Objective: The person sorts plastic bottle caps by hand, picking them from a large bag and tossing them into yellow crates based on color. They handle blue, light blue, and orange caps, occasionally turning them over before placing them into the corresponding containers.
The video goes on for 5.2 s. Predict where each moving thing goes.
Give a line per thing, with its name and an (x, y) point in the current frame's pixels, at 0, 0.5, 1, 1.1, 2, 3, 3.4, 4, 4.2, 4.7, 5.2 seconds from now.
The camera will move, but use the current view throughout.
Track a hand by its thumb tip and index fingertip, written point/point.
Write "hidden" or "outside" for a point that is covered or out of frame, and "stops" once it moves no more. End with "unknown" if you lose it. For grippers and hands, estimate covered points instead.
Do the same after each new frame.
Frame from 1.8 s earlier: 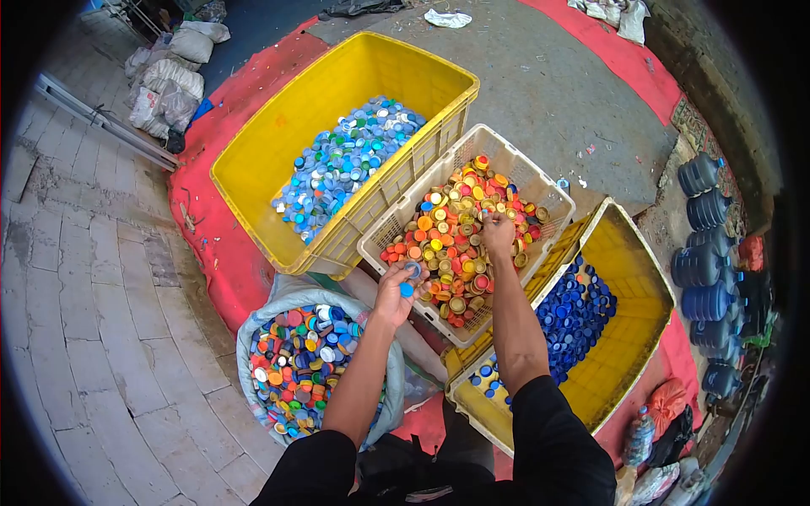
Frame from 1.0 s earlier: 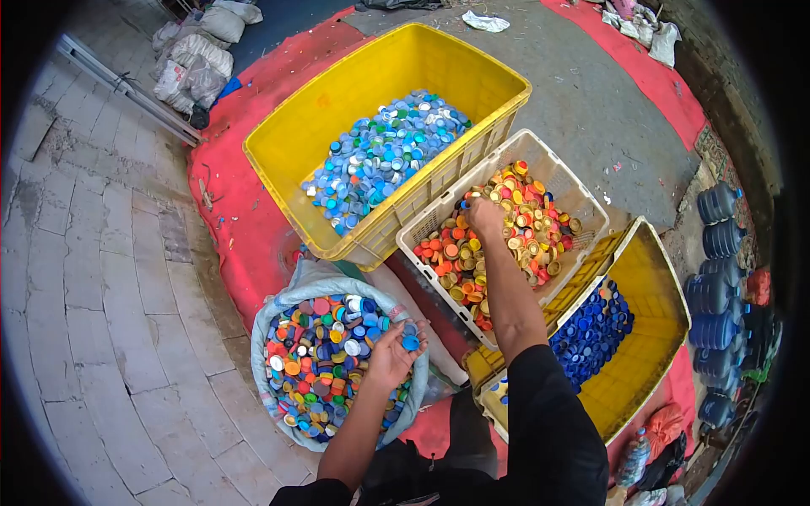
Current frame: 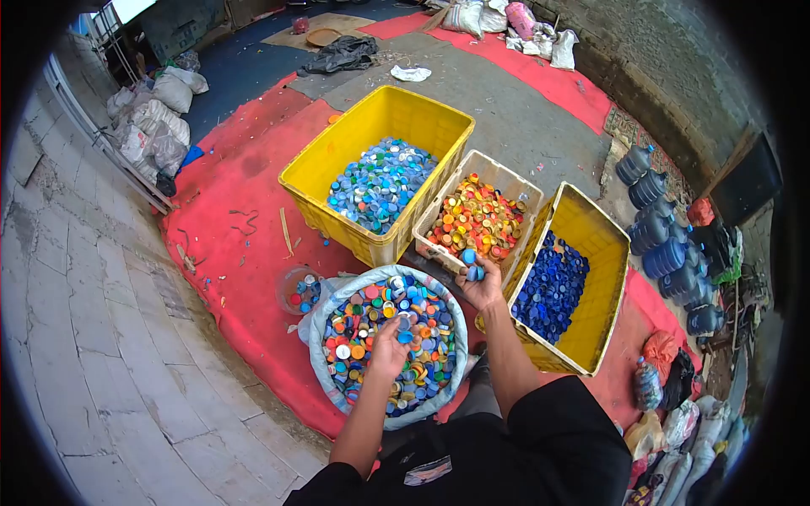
light blue bottle caps: (404, 331) (402, 382) (410, 407) (404, 401) (339, 220) hidden hidden hidden hidden hidden hidden
light blue bottle caps: (472, 266) (440, 381) (444, 413) (439, 410) (364, 236) hidden hidden hidden hidden hidden hidden
white bottle caps: (343, 352) (343, 352) (343, 352) (343, 352) (343, 352) (343, 352) (343, 352) (343, 352) (351, 351) (322, 357) (310, 371)
left hand: (397, 320)/(404, 317) (398, 366)/(406, 364) (406, 390)/(413, 389) (402, 384)/(411, 385) (320, 205)/(341, 221) (326, 347)/(323, 358) (332, 365)/(328, 346) (346, 363)/(348, 340) (345, 361)/(347, 339) (316, 339)/(322, 341) (306, 341)/(307, 349)
right hand: (478, 256)/(471, 255) (445, 370)/(435, 362) (453, 403)/(440, 394) (448, 400)/(437, 391) (368, 259)/(367, 250) (386, 391)/(391, 389) (400, 395)/(411, 389) (400, 413)/(407, 409) (396, 405)/(402, 400) (401, 323)/(407, 316) (401, 319)/(407, 313)

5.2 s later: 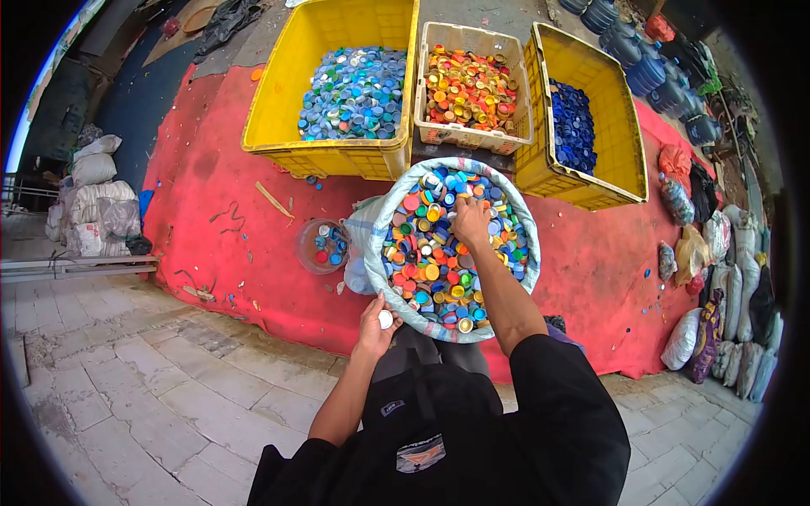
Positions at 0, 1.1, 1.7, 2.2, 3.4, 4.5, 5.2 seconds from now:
white bottle caps: (385, 319) hidden (413, 266) (418, 281) (441, 275) hidden hidden
white bottle caps: (452, 216) (515, 326) hidden hidden (501, 291) hidden hidden
left hand: (380, 294)/(386, 301) (437, 243)/(434, 226) (426, 248)/(429, 247) (428, 267)/(428, 263) (443, 252)/(452, 259) (315, 148)/(318, 144) (428, 301)/(433, 310)
right hand: (458, 215)/(460, 206) (528, 307)/(518, 314) (509, 248)/(510, 245) (497, 248)/(496, 232) (512, 275)/(496, 268) (467, 149)/(467, 138) (478, 307)/(483, 301)

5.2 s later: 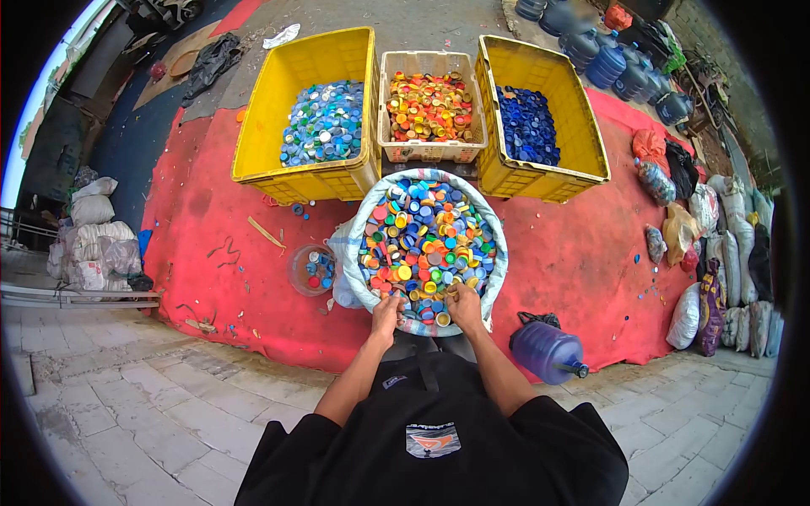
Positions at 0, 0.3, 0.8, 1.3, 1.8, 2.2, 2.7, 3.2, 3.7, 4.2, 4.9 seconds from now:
orange bottle caps: hidden hidden hidden hidden hidden hidden hidden (373, 293) (382, 275) (386, 280) (391, 287)
orange bottle caps: hidden hidden hidden hidden hidden (481, 302) hidden hidden hidden (468, 294) (453, 232)
left hand: (399, 294)/(405, 302) (397, 316)/(400, 320) (387, 301)/(389, 304) (397, 290)/(398, 293) (412, 283)/(407, 281) (425, 272)/(419, 254) (427, 268)/(421, 254) (371, 275)/(375, 284) (398, 277)/(389, 275) (418, 262)/(404, 249) (396, 267)/(397, 269)
right hand: (448, 297)/(452, 291) (429, 272)/(425, 257) (429, 269)/(426, 254) (427, 270)/(417, 255) (440, 270)/(444, 252) (492, 287)/(485, 288) (467, 283)/(469, 289) (429, 254)/(441, 232) (431, 259)/(448, 241) (479, 282)/(466, 282) (453, 235)/(462, 224)

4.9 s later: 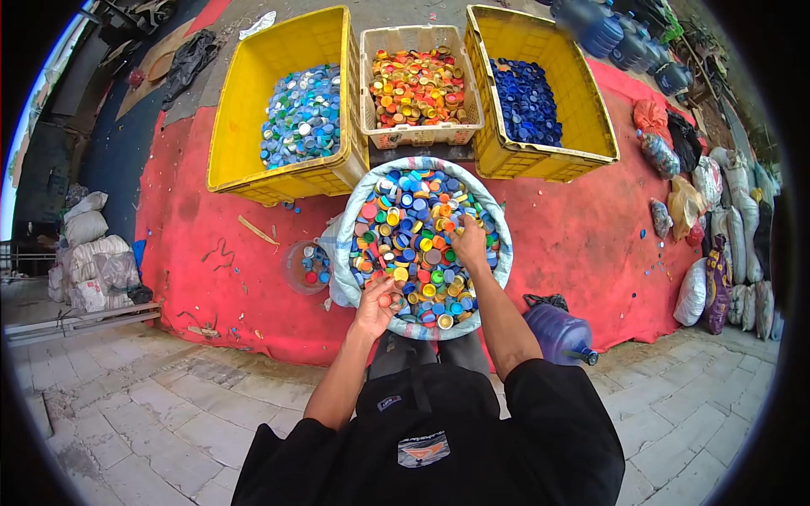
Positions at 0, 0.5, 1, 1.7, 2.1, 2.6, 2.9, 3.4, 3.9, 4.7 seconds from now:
orange bottle caps: (385, 300) (384, 290) (423, 279) hidden hidden hidden hidden hidden hidden hidden
orange bottle caps: (451, 228) (467, 236) (467, 271) hidden hidden hidden hidden hidden hidden hidden
dark blue bottle caps: hidden hidden hidden hidden hidden hidden (412, 245) (440, 271) (468, 298) (432, 211)
left hand: (389, 278)/(391, 279) (375, 274)/(390, 271) (403, 265)/(423, 260) (362, 102)/(387, 121) (371, 263)/(374, 258) (372, 292)/(386, 300) (376, 300)/(384, 307) (384, 266)/(377, 265) (413, 237)/(391, 228) (357, 257)/(363, 259)
right hand: (451, 232)/(461, 219) (468, 216)/(456, 217) (483, 260)/(462, 251) (502, 107)/(472, 109) (486, 259)/(481, 250) (439, 272)/(445, 266) (416, 251)/(417, 241) (434, 249)/(443, 234) (477, 293)/(468, 284) (426, 220)/(433, 204)

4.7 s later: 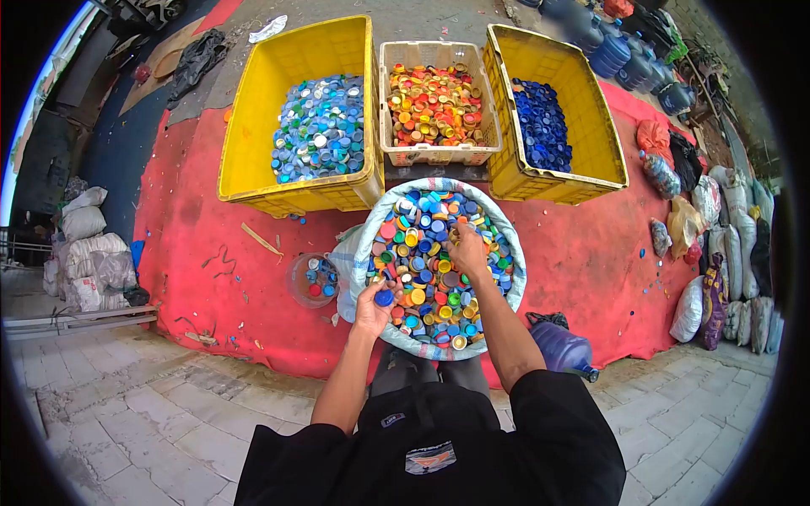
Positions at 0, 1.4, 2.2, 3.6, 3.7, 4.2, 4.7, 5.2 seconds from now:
dark blue bottle caps: (383, 297) hidden (469, 318) hidden hidden hidden hidden hidden
dark blue bottle caps: (453, 235) (493, 299) (513, 323) hidden hidden hidden hidden hidden
left hand: (379, 279)/(384, 282) (426, 247)/(425, 243) (472, 302)/(482, 301) (494, 193)/(501, 211) (464, 234)/(467, 257) (420, 326)/(423, 321) (399, 322)/(402, 321) (395, 324)/(398, 322)
right hand: (447, 244)/(455, 227) (506, 290)/(488, 281) (525, 323)/(515, 302) (593, 257)/(582, 249) (568, 281)/(551, 284) (485, 303)/(488, 294) (455, 292)/(467, 275) (445, 288)/(456, 264)

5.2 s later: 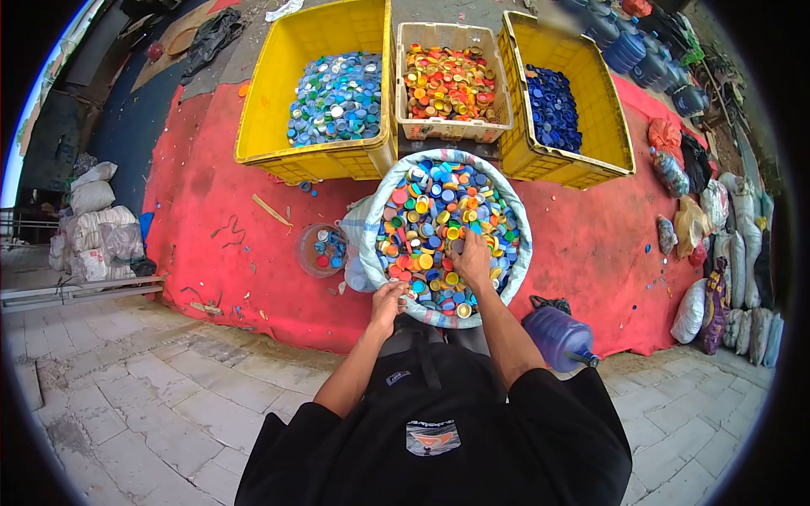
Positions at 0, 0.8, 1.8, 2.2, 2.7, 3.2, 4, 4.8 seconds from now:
black bottle caps: hidden hidden hidden (407, 221) (399, 232) (402, 233) (497, 290) hidden
left hand: (403, 286)/(405, 285) (389, 282)/(385, 278) (403, 250)/(401, 242) (372, 261)/(376, 264) (377, 262)/(381, 261) (381, 267)/(384, 267) (442, 266)/(446, 253) (447, 263)/(439, 256)
right hand: (453, 253)/(465, 230) (415, 249)/(420, 225) (440, 262)/(445, 256) (408, 227)/(410, 218) (409, 236)/(407, 221) (404, 241)/(403, 225) (505, 273)/(498, 279) (479, 282)/(482, 283)

